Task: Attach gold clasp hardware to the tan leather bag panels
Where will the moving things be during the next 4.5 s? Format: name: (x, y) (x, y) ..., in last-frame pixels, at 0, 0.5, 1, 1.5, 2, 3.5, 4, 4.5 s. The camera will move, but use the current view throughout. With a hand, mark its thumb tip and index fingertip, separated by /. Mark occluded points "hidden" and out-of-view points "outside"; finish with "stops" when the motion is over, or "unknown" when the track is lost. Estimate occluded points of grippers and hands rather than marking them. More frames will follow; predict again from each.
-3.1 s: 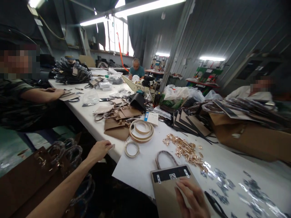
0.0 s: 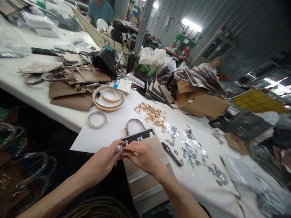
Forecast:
tan bag panel with black strip and handle: (145, 173) (145, 173) (145, 173) (145, 173) (145, 173) (145, 173) (145, 173) (140, 161)
strip of white tape: (119, 153) (92, 179) (100, 183) (95, 176) (108, 152) (117, 179) (88, 152) (65, 131)
left hand: (120, 152)/(125, 145) (117, 152)/(115, 159) (118, 168)/(118, 174) (109, 157)/(113, 151) (110, 152)/(117, 143) (121, 174)/(124, 180) unknown
right hand: (122, 156)/(120, 152) (123, 168)/(118, 173) (126, 144)/(126, 144) (125, 143)/(126, 136) (112, 158)/(110, 151) (141, 141)/(141, 140) (138, 139)/(138, 138) (139, 138)/(136, 137)

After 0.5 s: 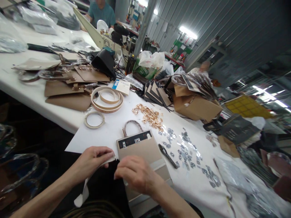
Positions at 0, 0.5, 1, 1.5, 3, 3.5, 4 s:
tan bag panel with black strip and handle: (144, 170) (144, 170) (144, 170) (144, 170) (144, 170) (144, 170) (138, 162)
strip of white tape: (89, 180) (97, 185) (92, 177) (106, 153) (115, 181) (85, 153) (62, 131)
left hand: (115, 153)/(113, 160) (115, 169)/(116, 175) (107, 158)/(110, 152) (108, 153)/(115, 144) (118, 175)/(121, 181) unknown
right hand: (121, 169)/(116, 174) (124, 145)/(124, 145) (123, 144)/(124, 138) (110, 160)/(108, 151) (139, 142)/(139, 141) (136, 141)/(136, 139) (137, 139)/(134, 138)

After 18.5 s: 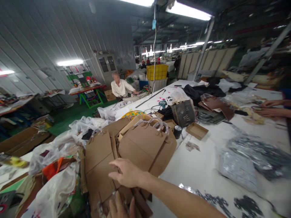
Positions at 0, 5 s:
stack of brown leather bag panels: (104, 167) outside
right hand: (109, 176)/(108, 164) outside

